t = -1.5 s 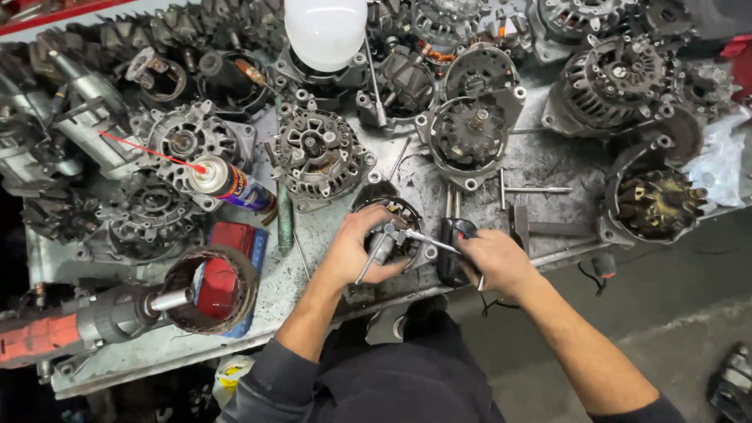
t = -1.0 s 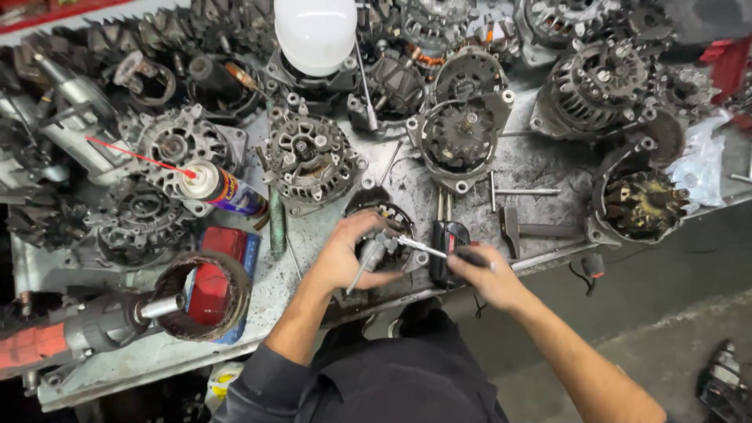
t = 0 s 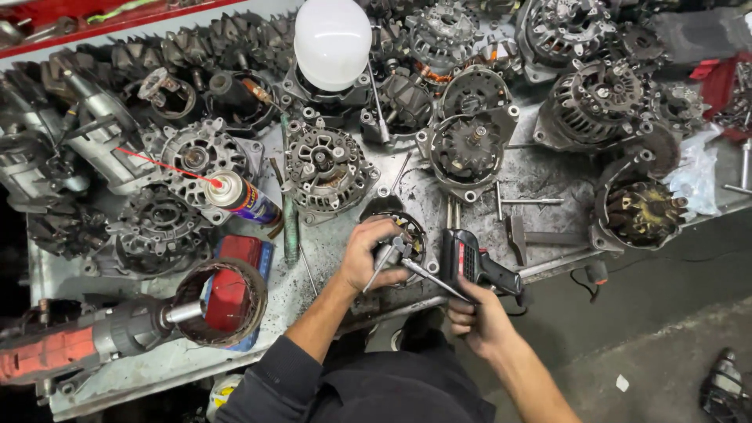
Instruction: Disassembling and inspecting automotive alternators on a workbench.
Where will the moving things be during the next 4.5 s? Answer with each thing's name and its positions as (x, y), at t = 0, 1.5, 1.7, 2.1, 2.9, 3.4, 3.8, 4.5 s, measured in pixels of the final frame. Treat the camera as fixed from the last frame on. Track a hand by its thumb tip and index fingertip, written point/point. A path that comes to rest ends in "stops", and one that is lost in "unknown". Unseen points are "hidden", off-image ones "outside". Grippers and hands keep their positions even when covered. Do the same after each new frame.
T-handle socket wrench: (439, 283) (448, 286) (454, 280) (458, 279) (449, 295) (455, 290) (442, 290) (455, 272)
right hand: (467, 280)/(464, 285) (480, 293)/(471, 308) (483, 294)/(488, 285) (483, 320)/(478, 295) (482, 295)/(468, 298) (475, 327)/(485, 287) (477, 287)/(473, 318) (473, 297)/(475, 285)

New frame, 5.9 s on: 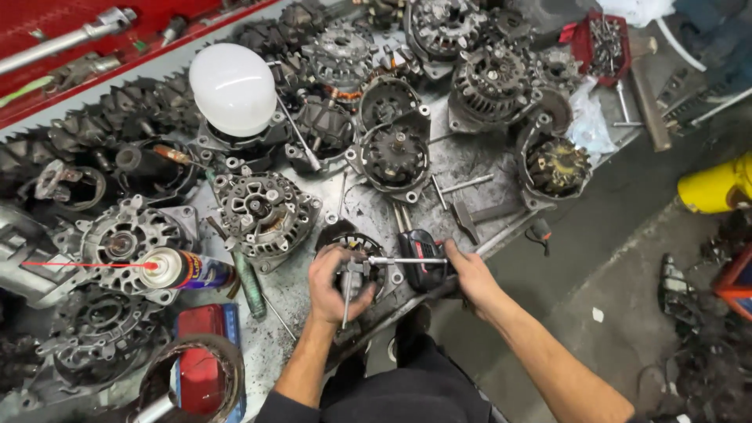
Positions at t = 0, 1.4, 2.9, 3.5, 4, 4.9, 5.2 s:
T-handle socket wrench: (416, 261) (424, 201) stops
left hand: (378, 289)/(362, 262) (356, 284)/(357, 259) (354, 273)/(355, 256) (361, 277)/(356, 258) stops
right hand: (443, 244)/(437, 272) (354, 301)/(361, 293) (387, 199)/(382, 193) (386, 283)/(393, 260) (396, 296)/(374, 284) (346, 230)/(364, 220) (362, 260)/(360, 245)

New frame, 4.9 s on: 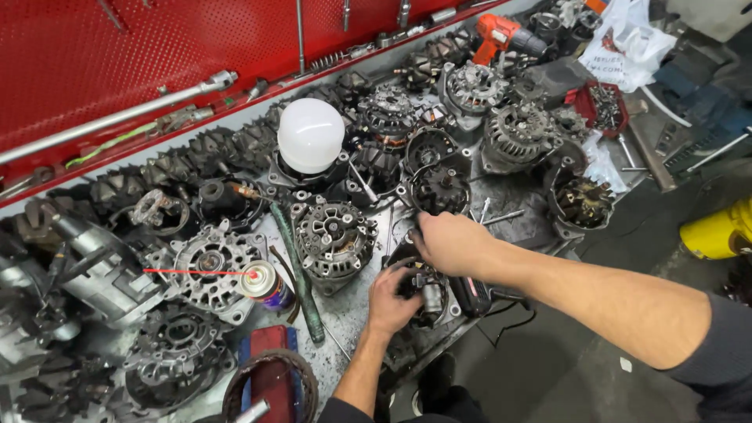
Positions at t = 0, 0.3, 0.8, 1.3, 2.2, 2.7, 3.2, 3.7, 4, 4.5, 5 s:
steel bearing puller with sliding handle: (430, 293) (432, 294) (431, 296) (428, 303) (433, 300) (437, 299) (433, 296) (436, 299) (437, 301) stops
open alternator housing with rotor: (417, 286) (418, 287) (419, 288) (417, 289) (420, 296) (415, 288) (417, 291) (415, 291) (418, 298) (426, 299) (423, 295)
right hand: (420, 245)/(433, 238) (438, 268)/(436, 256) (444, 294)/(445, 271) (429, 298)/(438, 289) (420, 261)/(418, 260) (452, 293)/(475, 284) (478, 295)/(446, 282) (442, 308)/(441, 296) (413, 253)/(438, 260) (463, 247)/(439, 235) (459, 325)/(480, 331)

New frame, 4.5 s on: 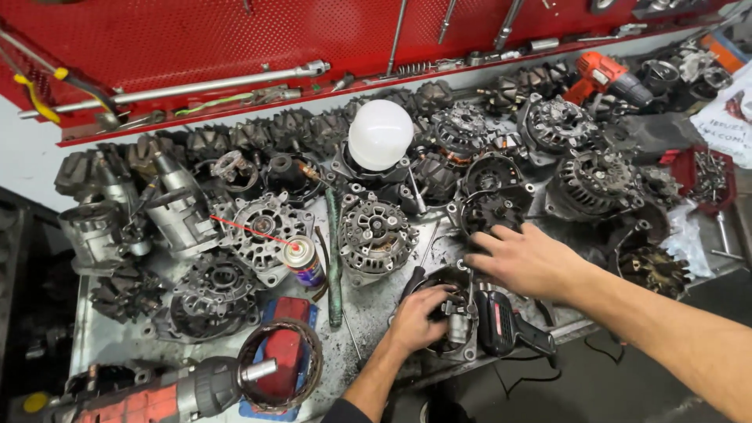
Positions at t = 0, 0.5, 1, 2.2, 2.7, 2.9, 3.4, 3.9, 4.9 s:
steel bearing puller with sliding handle: (457, 322) (458, 318) (448, 307) (455, 315) (456, 316) (457, 319) (455, 318) (452, 317) (447, 304)
open alternator housing with rotor: (443, 310) (441, 306) (437, 306) (439, 305) (441, 305) (439, 307) (434, 316) (437, 301) (437, 291)
left hand: (445, 321)/(453, 293) (445, 316)/(451, 290) (448, 313)/(451, 292) (444, 314)/(452, 292) (444, 318)/(449, 289) (442, 323)/(450, 296) (439, 320)/(438, 307) (444, 316)/(450, 293) (440, 303)/(447, 283)
right hand: (494, 272)/(473, 253) (467, 345)/(486, 357) (466, 320)/(461, 308) (475, 359)/(476, 348) (470, 257)/(485, 262) (501, 297)/(512, 298) (421, 292)/(430, 274) (509, 338)/(516, 334) (476, 344)/(486, 337)

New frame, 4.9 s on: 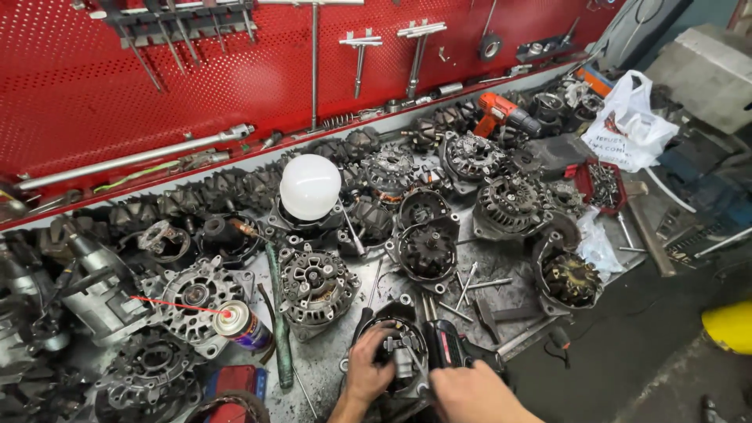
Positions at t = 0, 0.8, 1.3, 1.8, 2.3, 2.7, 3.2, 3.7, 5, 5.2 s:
steel bearing puller with sliding handle: (402, 356) (404, 361) (408, 359) (405, 366) (411, 364) (410, 365) (408, 366) (413, 367) (397, 347) (387, 333)
open alternator housing with rotor: (391, 343) (391, 352) (394, 356) (393, 358) (395, 357) (395, 361) (394, 360) (405, 358) (399, 355) (399, 355)
left hand: (396, 356)/(399, 334) (396, 363)/(400, 338) (396, 363)/(399, 345) (400, 367)/(401, 342) (404, 366)/(402, 344) (400, 369)/(404, 342) (402, 368)/(403, 343) (424, 398)/(416, 332) (414, 363)/(395, 316) (378, 330)/(355, 317)
right hand: (435, 392)/(443, 383) (451, 363)/(431, 335) (384, 314)/(391, 309) (441, 416)/(447, 403) (454, 296)/(458, 289) (442, 336)/(404, 315) (435, 367)/(417, 327) (453, 385)/(427, 360) (473, 322)/(474, 304) (467, 319)/(469, 311)

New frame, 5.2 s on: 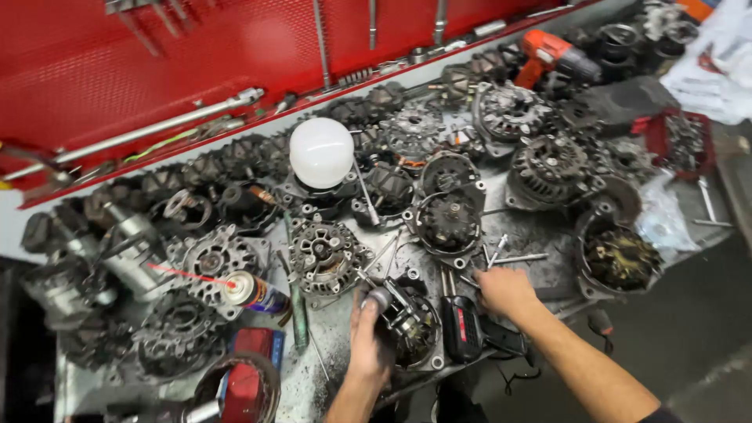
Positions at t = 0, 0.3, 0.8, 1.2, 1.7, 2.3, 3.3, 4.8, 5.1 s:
steel bearing puller with sliding handle: (391, 308) (384, 319) (370, 321) (374, 317) (391, 317) (398, 318) (346, 354) (376, 369) (347, 352)
T-handle socket wrench: (492, 257) (492, 259) (549, 263) (513, 383) (426, 411) (420, 412) (421, 371) outside (412, 373)
left hand: (377, 307)/(362, 287) (362, 315)/(362, 301) (340, 309)/(366, 313) (341, 306)/(364, 300) (377, 320)/(361, 294) (387, 321)/(364, 295) (347, 366)/(350, 314) (347, 332)/(368, 349) (327, 320)/(326, 305)
right hand: (488, 293)/(491, 285) (483, 289)/(486, 287) (541, 268)/(556, 259) (478, 343)/(472, 332) (416, 351)/(416, 331) (418, 352)/(426, 338) (457, 361)/(453, 363) (474, 378)/(446, 390) (464, 372)/(459, 365)

